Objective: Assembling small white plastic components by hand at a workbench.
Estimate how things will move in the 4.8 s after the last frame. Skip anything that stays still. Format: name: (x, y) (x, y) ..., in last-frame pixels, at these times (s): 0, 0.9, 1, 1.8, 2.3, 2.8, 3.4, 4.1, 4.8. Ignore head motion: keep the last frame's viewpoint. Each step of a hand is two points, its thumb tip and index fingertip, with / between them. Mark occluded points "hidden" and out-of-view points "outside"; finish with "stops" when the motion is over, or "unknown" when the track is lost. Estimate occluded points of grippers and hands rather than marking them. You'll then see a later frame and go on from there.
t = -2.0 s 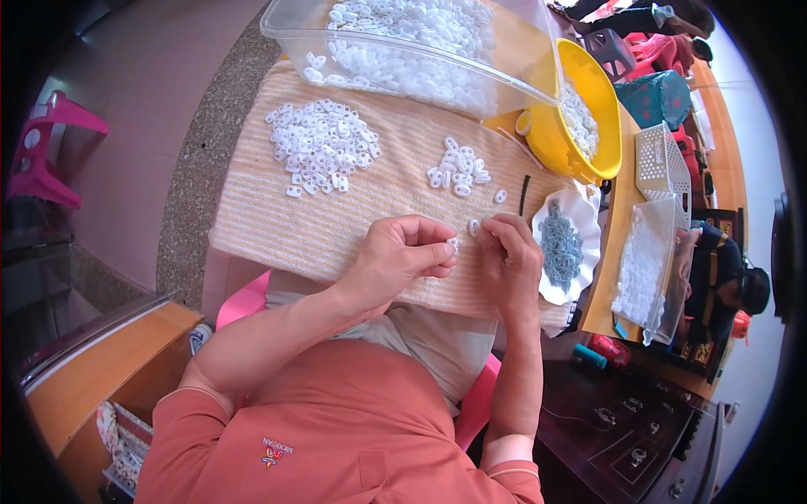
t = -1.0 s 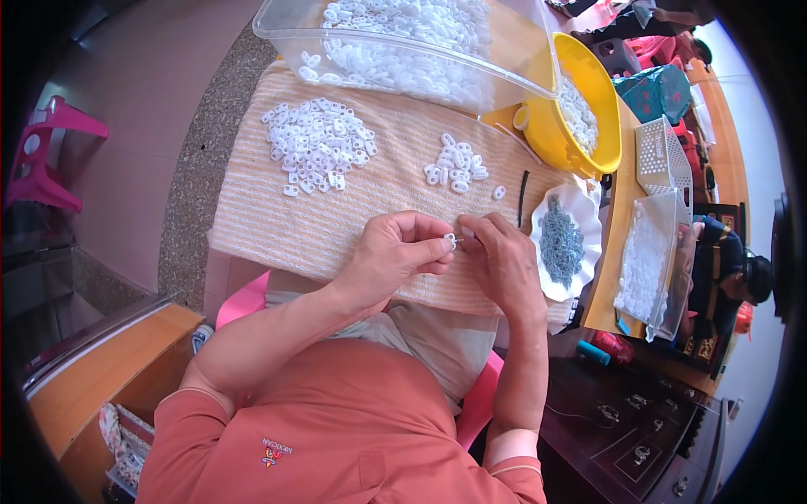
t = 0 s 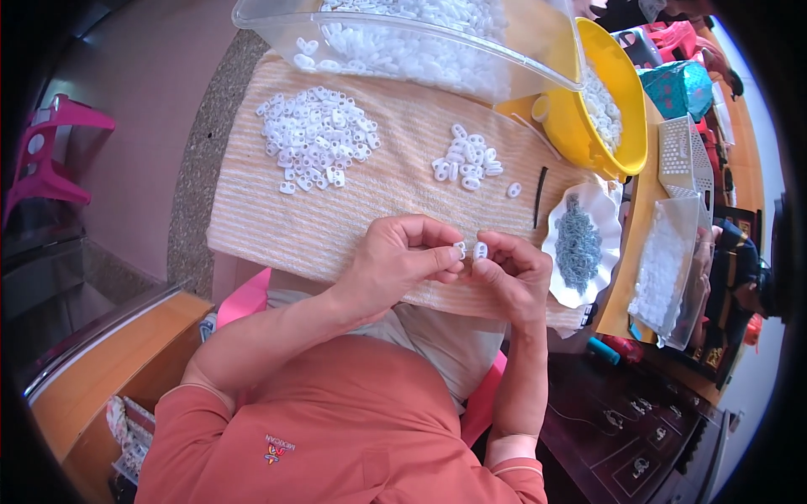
white plastic cord-lock plunger: (459, 249) hidden hidden (462, 257) (468, 261) (471, 267) (472, 280) (535, 231) hidden
white oval cord-lock housing: (480, 251) (476, 253) (475, 253) (471, 257) (478, 260) (479, 267) (476, 280) (539, 232) hidden
right hand: (476, 262)/(480, 236) (471, 267)/(472, 237) (471, 267)/(472, 238) (467, 269)/(469, 241) (472, 271)/(476, 244) (465, 279)/(474, 251) (462, 291)/(473, 263) (535, 237)/(541, 229) (537, 205)/(538, 185)

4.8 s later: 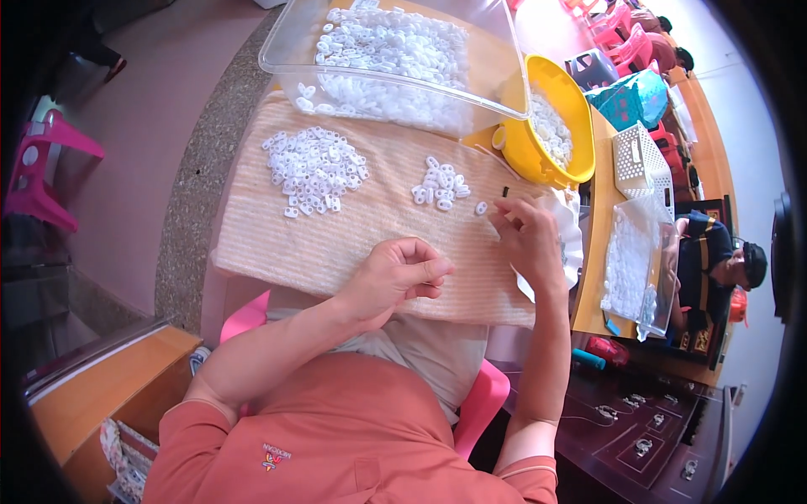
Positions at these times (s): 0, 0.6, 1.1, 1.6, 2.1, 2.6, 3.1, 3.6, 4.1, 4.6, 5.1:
white plastic cord-lock plunger: hidden hidden hidden hidden hidden hidden (436, 205) (442, 242) (444, 266) stops
white oval cord-lock housing: (480, 208) (467, 208) (456, 208) (447, 212) hidden hidden hidden (472, 217) stops
right hand: (502, 220)/(501, 203) (472, 218)/(473, 207) (443, 207)/(448, 194) (454, 204)/(458, 197) (425, 205)/(425, 188) (431, 205)/(431, 194) (440, 215)/(442, 210) (448, 250)/(447, 240) (459, 261)/(463, 252) (530, 246)/(534, 239) (527, 245)/(527, 237)

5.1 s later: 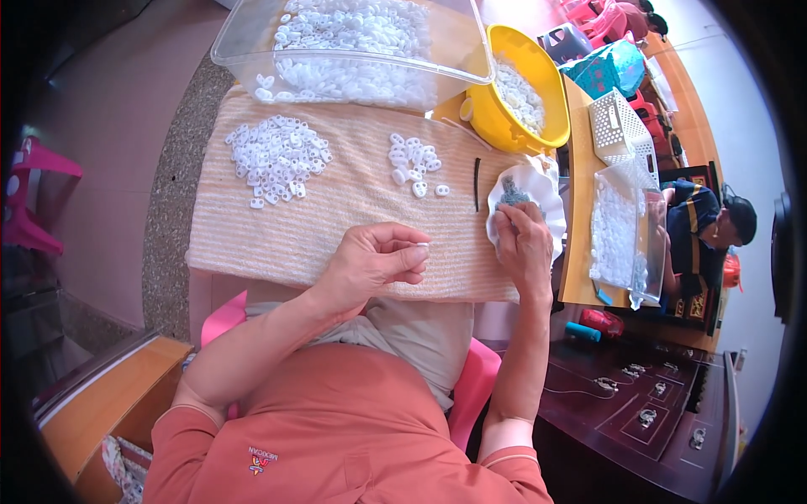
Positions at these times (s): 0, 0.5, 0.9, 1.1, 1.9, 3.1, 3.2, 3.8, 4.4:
white scalloped dish of springs: (525, 214) (525, 214) (526, 216) (526, 217) (526, 216) (520, 218) (520, 219) (525, 225) (523, 233)
right hand: (505, 216)/(505, 207) (505, 229)/(506, 223) (499, 242)/(503, 235) (495, 248)/(502, 239) (508, 241)/(508, 238) (551, 248)/(548, 244) (551, 248)/(547, 244) (558, 243)/(553, 245) (561, 247)/(556, 247)

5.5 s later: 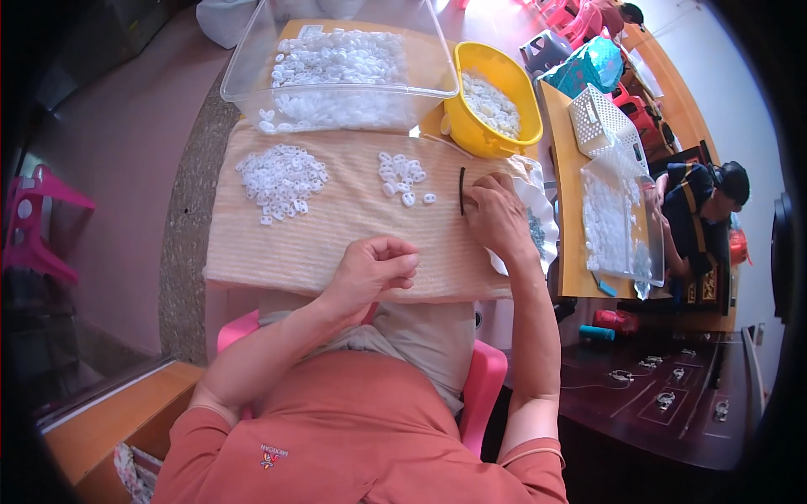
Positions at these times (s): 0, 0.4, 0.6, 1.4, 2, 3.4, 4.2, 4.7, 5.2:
right hand: (473, 202)/(471, 193) (469, 200)/(467, 195) (470, 200)/(469, 196) (421, 243)/(418, 241) (420, 248)/(418, 244) stops

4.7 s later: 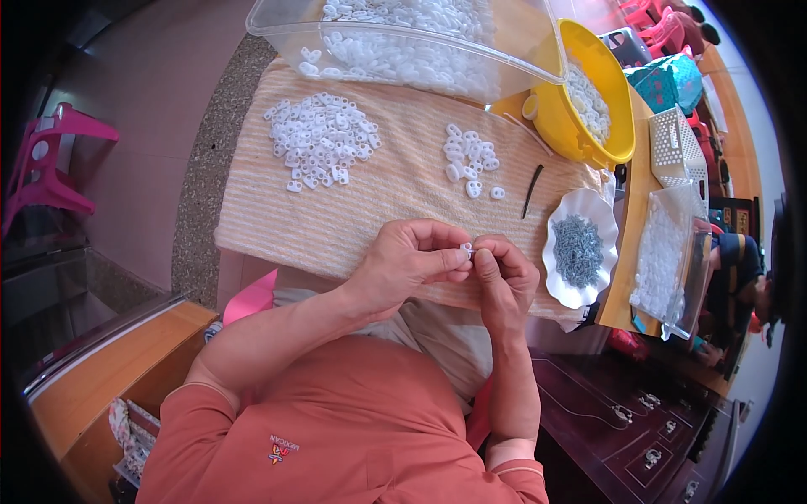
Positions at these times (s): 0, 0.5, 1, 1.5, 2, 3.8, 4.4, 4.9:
white plastic cord-lock plunger: (467, 249) (464, 252) (465, 253) (468, 252) (467, 254) hidden (458, 232) (456, 233)
white oval cord-lock housing: (498, 193) (498, 193) (498, 193) (498, 193) (498, 193) (500, 208) (496, 216) (489, 226)
small metal spring: (474, 252) (475, 252) (476, 252) (476, 252) hidden hidden (466, 235) (465, 234)
right hand: (479, 253)/(476, 250) (475, 255)/(473, 251) (476, 256)/(471, 253) (482, 255)/(474, 248) (478, 255)/(470, 253) (499, 204)/(504, 195) (496, 226)/(500, 205) (486, 235)/(490, 211)

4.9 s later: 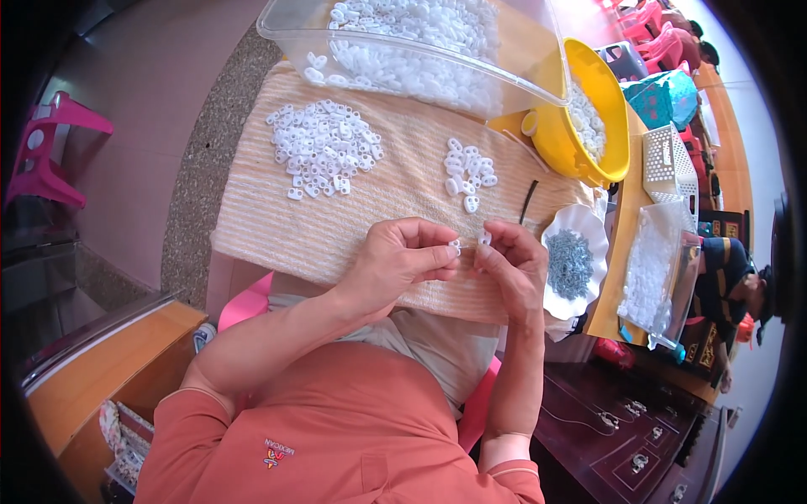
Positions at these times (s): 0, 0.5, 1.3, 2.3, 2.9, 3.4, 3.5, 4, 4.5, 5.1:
white plastic cord-lock plunger: (454, 246) (454, 246) (454, 242) (452, 242) (454, 245) (457, 249) (457, 249) (464, 256) (466, 263) (464, 263)
white oval cord-lock housing: (485, 239) (487, 235) (462, 243) (474, 242) (468, 245) (466, 247) (466, 249) (473, 255) (474, 263) (472, 267)
left hand: (449, 248)/(453, 239) (450, 248)/(454, 238) (450, 243)/(453, 236) (447, 246)/(450, 236) (450, 249)/(454, 238) (453, 252)/(457, 241) (453, 252)/(457, 241) (456, 256)/(462, 246) (462, 264)/(456, 260) (462, 266)/(456, 267)
right hand: (481, 248)/(486, 225) (485, 239)/(482, 225) (464, 251)/(462, 233) (473, 255)/(473, 229) (468, 256)/(469, 230) (466, 260)/(465, 234) (467, 262)/(466, 235) (471, 268)/(470, 239) (466, 276)/(465, 245) (461, 274)/(460, 256)

